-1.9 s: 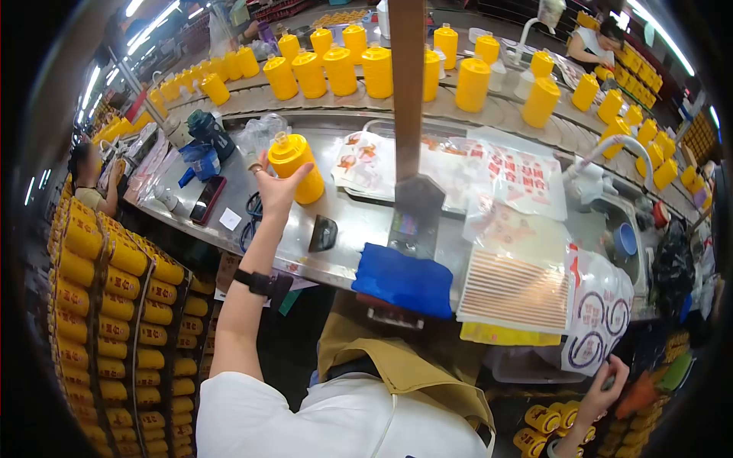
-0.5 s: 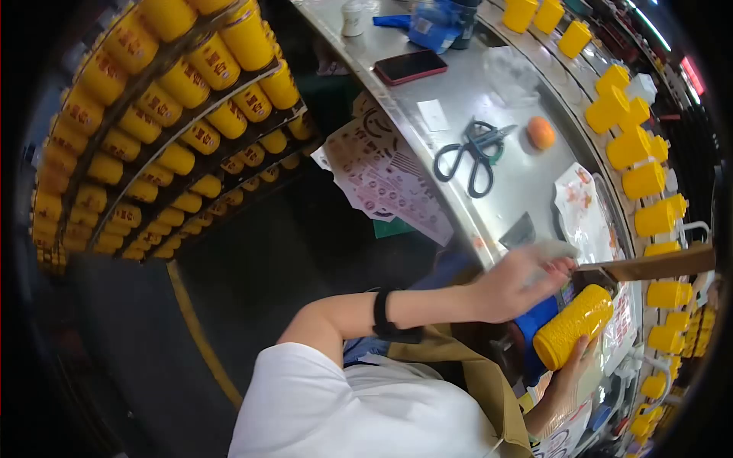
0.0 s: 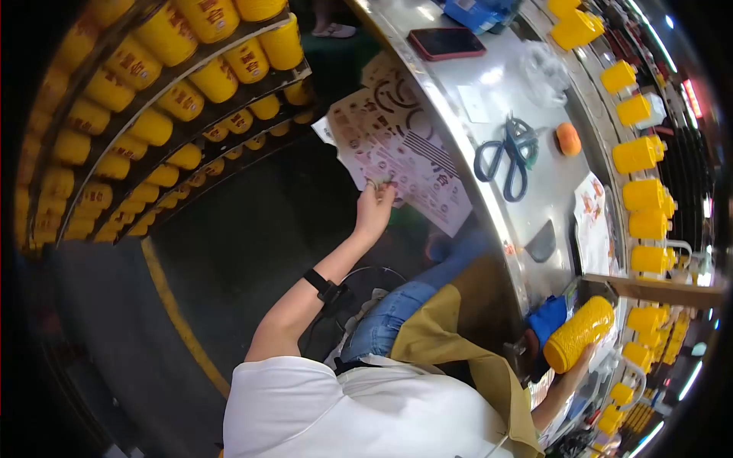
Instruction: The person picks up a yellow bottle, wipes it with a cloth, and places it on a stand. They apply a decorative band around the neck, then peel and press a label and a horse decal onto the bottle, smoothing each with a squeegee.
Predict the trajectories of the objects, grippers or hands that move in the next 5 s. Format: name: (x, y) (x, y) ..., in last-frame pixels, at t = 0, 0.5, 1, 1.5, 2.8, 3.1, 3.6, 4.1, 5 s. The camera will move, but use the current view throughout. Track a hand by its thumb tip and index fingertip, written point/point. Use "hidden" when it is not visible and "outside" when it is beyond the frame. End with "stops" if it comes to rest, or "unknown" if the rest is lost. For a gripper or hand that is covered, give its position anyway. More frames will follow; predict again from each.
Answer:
yellow bottle: (578, 334) (574, 333) (578, 334) (576, 333) (576, 159) (564, 147) (578, 153) stops
yellow bottle: hidden hidden hidden hidden hidden hidden hidden (670, 264) (639, 186)
yellow bottle: hidden hidden hidden hidden (648, 292) (639, 300) (645, 273) (650, 239) (622, 148)
pink printed decal sheet: (403, 166) (393, 172) (384, 166) (425, 177) hidden hidden hidden (581, 193) (581, 193)
left hand: (388, 188)/(387, 183) (409, 146)/(405, 133) (405, 142)/(405, 127) (429, 228)/(427, 218) (581, 177)/(571, 126) (570, 161)/(557, 112) (635, 197)/(665, 165) (645, 233)/(648, 200) (632, 205)/(636, 164)
right hand: (581, 346)/(585, 335) (578, 347)/(583, 347) (583, 351)/(587, 347) (585, 346)/(582, 338) (665, 291)/(669, 286) (660, 282)/(662, 279) (672, 227)/(674, 220) (665, 248)/(667, 241) (642, 158)/(641, 144)

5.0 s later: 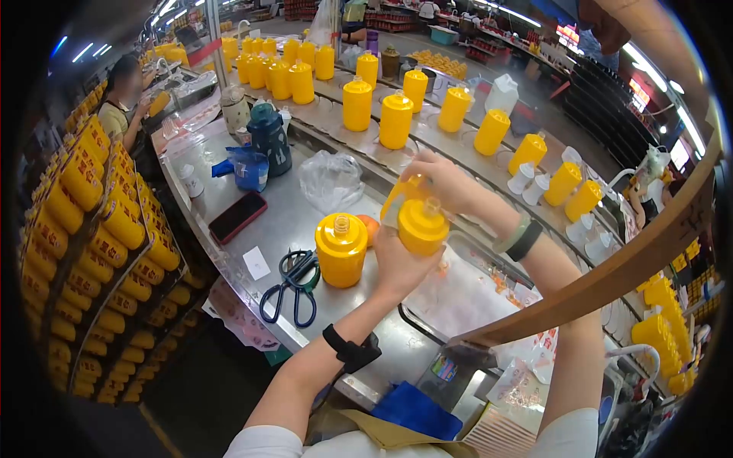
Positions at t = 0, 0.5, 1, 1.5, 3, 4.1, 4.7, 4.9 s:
yellow bottle: (421, 227) (404, 211) (379, 210) stops
yellow bottle: (401, 198) (396, 186) (399, 180) stops
yellow bottle: hidden hidden (448, 145) (473, 163) (566, 244) (409, 345) stops
orange peach: (369, 228) (369, 228) (369, 228) (342, 209) (287, 190) (270, 249) stops
clear plastic bag: (331, 180) (331, 180) (331, 180) (331, 180) (331, 180) (276, 188) (240, 210) (239, 221)
dark green squeegee: hidden hidden hidden hidden hidden (432, 375) (439, 364) (443, 363)
left hand: (440, 246)/(411, 206) (424, 227)/(413, 217) (426, 227)/(389, 210) (326, 202)/(323, 179) (302, 201)/(279, 185) (270, 200)/(273, 184) (233, 208)/(252, 200) (235, 221)/(253, 227)
right hand: (421, 190)/(406, 179) (406, 186)/(391, 176) (435, 156)/(428, 146) (487, 163)/(498, 143) (583, 262)/(600, 232) (412, 385)/(428, 354) (410, 363)/(432, 347) (415, 358)/(434, 346)

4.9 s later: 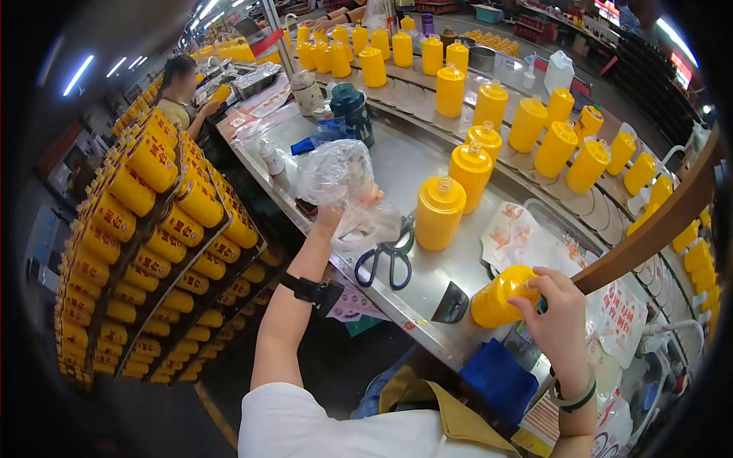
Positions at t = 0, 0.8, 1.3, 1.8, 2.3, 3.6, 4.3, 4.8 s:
clear plastic bag: (341, 185) (570, 371) (596, 445) outside outside hidden hidden hidden
dark green squeegee: (541, 306) (566, 431) outside hidden hidden hidden hidden (592, 417)
left hand: (340, 184)/(358, 190) (544, 349)/(562, 326) (575, 419)/(613, 405) (556, 442)/(585, 433) outside (571, 397)/(590, 375) (534, 399)/(558, 385) (515, 323)/(514, 263)
right hand: (516, 303)/(533, 289) (597, 401)/(599, 389) outside/(606, 456) outside outside unknown

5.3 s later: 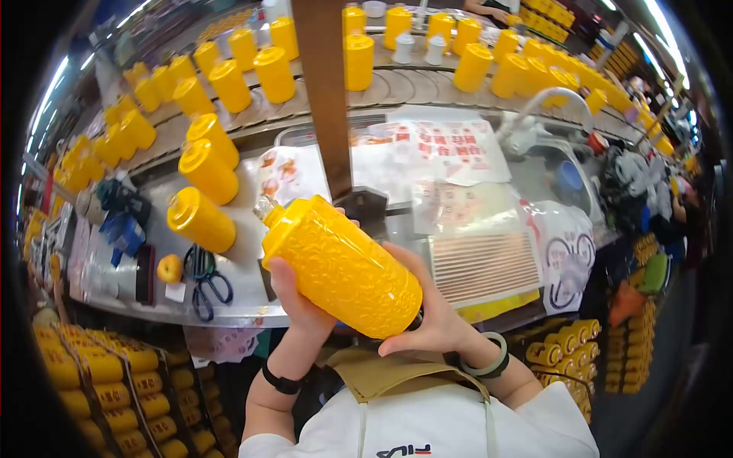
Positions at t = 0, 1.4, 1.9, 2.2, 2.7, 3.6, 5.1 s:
yellow bottle: (344, 268) (533, 169) (558, 195) (445, 250) (372, 280) (354, 269) (363, 272)
dark green squeegee: (416, 321) hidden hidden (500, 313) (414, 284) hidden (539, 175)
left hand: (262, 268)/(327, 209) (343, 246)/(330, 221) (427, 260)/(416, 224) (442, 264)/(407, 215) (368, 242)/(355, 233) (368, 251)/(338, 217) (372, 253)/(339, 215)
right hand: (372, 352)/(382, 247) (529, 181)/(547, 160) (590, 206)/(571, 206) (508, 255)/(465, 252) (386, 296)/(396, 239) (558, 240)/(564, 240) (535, 143)/(526, 160)

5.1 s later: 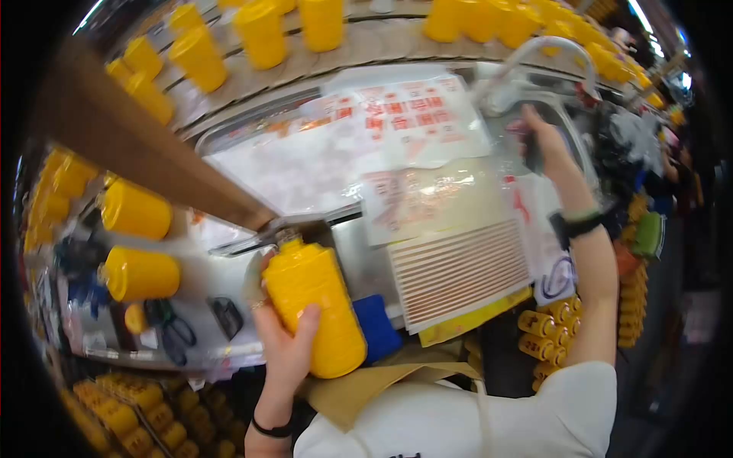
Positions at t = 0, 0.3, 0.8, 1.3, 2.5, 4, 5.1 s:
yellow bottle: (314, 307) (307, 310) (305, 307) (294, 302) (300, 298) (302, 308) (300, 306)
purple decorative band: hidden (448, 170) (351, 202) (309, 243) (314, 234) (291, 259) (288, 261)
dark green squeegee: (530, 149) (490, 196) (395, 215) (355, 226) (350, 229) (365, 262) (346, 275)
left hand: (312, 304)/(264, 258) (317, 312)/(260, 258) (330, 309)/(266, 262) (334, 309)/(252, 267) (325, 303)/(265, 258) (301, 314)/(268, 267) (327, 306)/(277, 267)
right hand: (524, 107)/(512, 130) (466, 160)/(467, 153) (348, 224)/(340, 174) (314, 239)/(317, 195) (310, 249)/(313, 191) (328, 264)/(318, 249) (309, 275)/(298, 256)

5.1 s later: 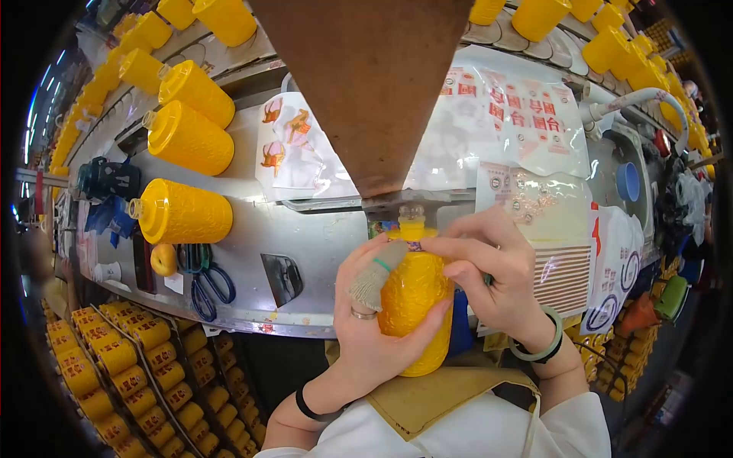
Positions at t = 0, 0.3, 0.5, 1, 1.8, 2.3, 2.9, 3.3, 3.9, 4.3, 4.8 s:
purple decorative band: (415, 245) (413, 243) (416, 244) (410, 244) (414, 242) (415, 243) (417, 243) (417, 243) (438, 238) (430, 239) (433, 241)
dark green squeegee: (487, 278) (506, 266) (488, 279) (495, 279) (505, 279) (487, 284) (488, 282) (488, 281) (466, 323) (454, 342) hidden
left hand: (438, 303)/(402, 251) (418, 312)/(377, 242) (450, 313)/(406, 250) (433, 309)/(390, 246) (425, 306)/(383, 246) (423, 304)/(398, 251) (424, 302)/(402, 251) (430, 312)/(402, 249) (359, 263)/(390, 218) (305, 242)/(388, 223) (310, 239)/(387, 219)
right hand: (439, 268)/(433, 244) (463, 254)/(458, 231) (442, 269)/(437, 243) (442, 270)/(437, 242) (455, 266)/(452, 237) (443, 275)/(436, 241) (444, 272)/(434, 241) (444, 271)/(435, 242) (472, 261)/(456, 232) (426, 342)/(454, 275) (445, 345)/(440, 300)

